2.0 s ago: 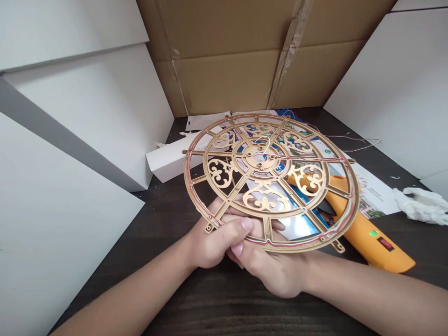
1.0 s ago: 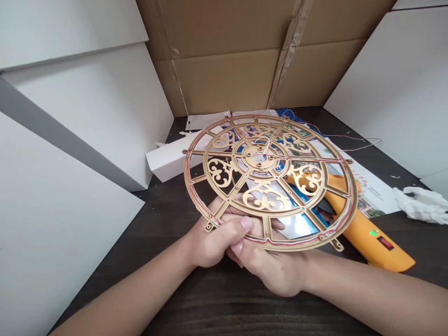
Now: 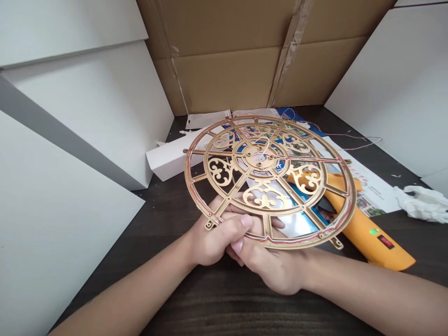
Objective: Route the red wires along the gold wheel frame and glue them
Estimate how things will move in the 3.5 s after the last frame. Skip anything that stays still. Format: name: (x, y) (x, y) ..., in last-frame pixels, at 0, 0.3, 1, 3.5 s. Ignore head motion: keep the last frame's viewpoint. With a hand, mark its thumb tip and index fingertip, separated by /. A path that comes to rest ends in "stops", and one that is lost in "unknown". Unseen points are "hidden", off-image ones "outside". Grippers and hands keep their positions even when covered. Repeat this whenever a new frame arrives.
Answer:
left hand: (267, 218)/(286, 251) (266, 218)/(283, 257) (264, 217)/(283, 256) (242, 225)/(256, 242)
right hand: (228, 246)/(240, 265) (228, 243)/(240, 264) (228, 245)/(240, 262) outside

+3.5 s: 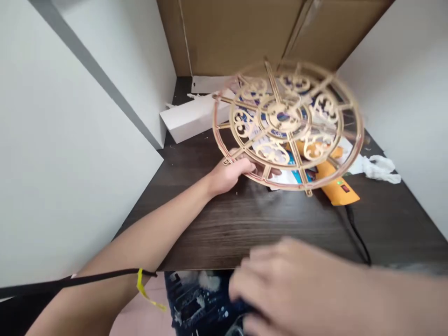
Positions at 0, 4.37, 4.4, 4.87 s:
gold wheel frame with red wires: (283, 117) (237, 73) (236, 72) (257, 57)
left hand: (256, 168)/(265, 180) (237, 137)/(237, 144) (237, 136)/(236, 145) (238, 131)/(244, 136)
right hand: (234, 302)/(232, 285) (231, 139)/(237, 156) (232, 138)/(236, 156) (227, 146)/(219, 149)

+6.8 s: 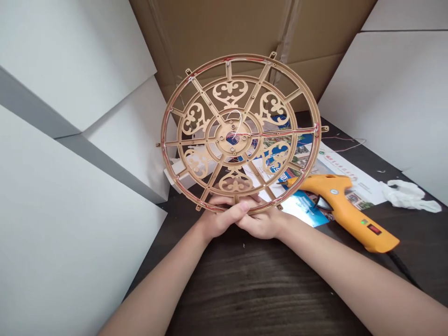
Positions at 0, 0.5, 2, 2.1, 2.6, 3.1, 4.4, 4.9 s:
gold wheel frame with red wires: (233, 138) (234, 140) (237, 139) (238, 140) (241, 140) stops
left hand: (251, 205)/(262, 205) (250, 203)/(262, 205) (245, 196)/(260, 201) (245, 197)/(259, 200) (244, 200)/(259, 201) stops

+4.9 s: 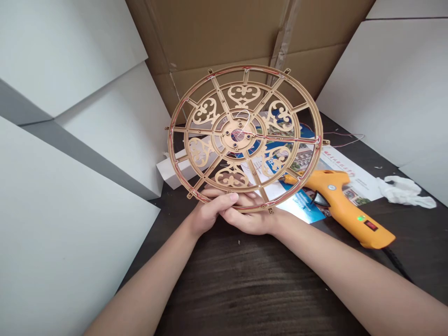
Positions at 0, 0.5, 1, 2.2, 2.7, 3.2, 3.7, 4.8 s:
gold wheel frame with red wires: (237, 135) (236, 134) (235, 134) (253, 128) (257, 135) (263, 137) (259, 135) (256, 135)
left hand: (238, 196)/(257, 198) (240, 195)/(258, 198) (241, 194)/(260, 196) (241, 201)/(247, 201) (236, 199)/(231, 204) (233, 199)/(236, 200) (233, 199)/(234, 203) (238, 196)/(245, 200)

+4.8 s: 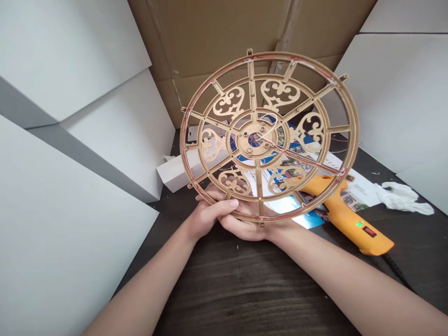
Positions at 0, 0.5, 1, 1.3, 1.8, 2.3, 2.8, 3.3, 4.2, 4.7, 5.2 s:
gold wheel frame with red wires: (255, 140) (256, 138) (253, 138) (250, 145) (251, 138) (263, 141) (266, 155) (263, 152) (279, 152) (277, 158) (268, 146)
left hand: (237, 200)/(244, 204) (243, 202)/(254, 193) (244, 203)/(253, 207) (237, 200)/(243, 205) (235, 196)/(246, 199) (233, 201)/(241, 191) (230, 201)/(240, 185) (226, 197)/(233, 185) (231, 201)/(242, 191) (225, 197)/(236, 191) (228, 194)/(241, 173)
right hand: (218, 207)/(196, 199) (217, 210)/(201, 203) (218, 211)/(194, 201) (220, 227)/(198, 202) (219, 209)/(194, 196) (217, 210)/(202, 202) (211, 253)/(199, 201) unknown

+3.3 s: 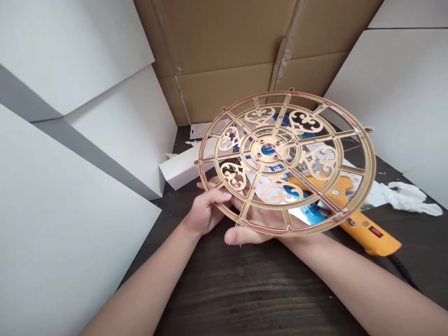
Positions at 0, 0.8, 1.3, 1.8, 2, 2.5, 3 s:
gold wheel frame with red wires: (268, 149) (286, 149) (283, 155) (274, 142) (267, 136) (271, 142) (273, 146)
left hand: (230, 194)/(237, 183) (235, 198)/(247, 189) (229, 194)/(240, 188) (232, 192)/(246, 171) (234, 190)/(247, 168) (239, 190)/(247, 165) (227, 183)/(243, 165)

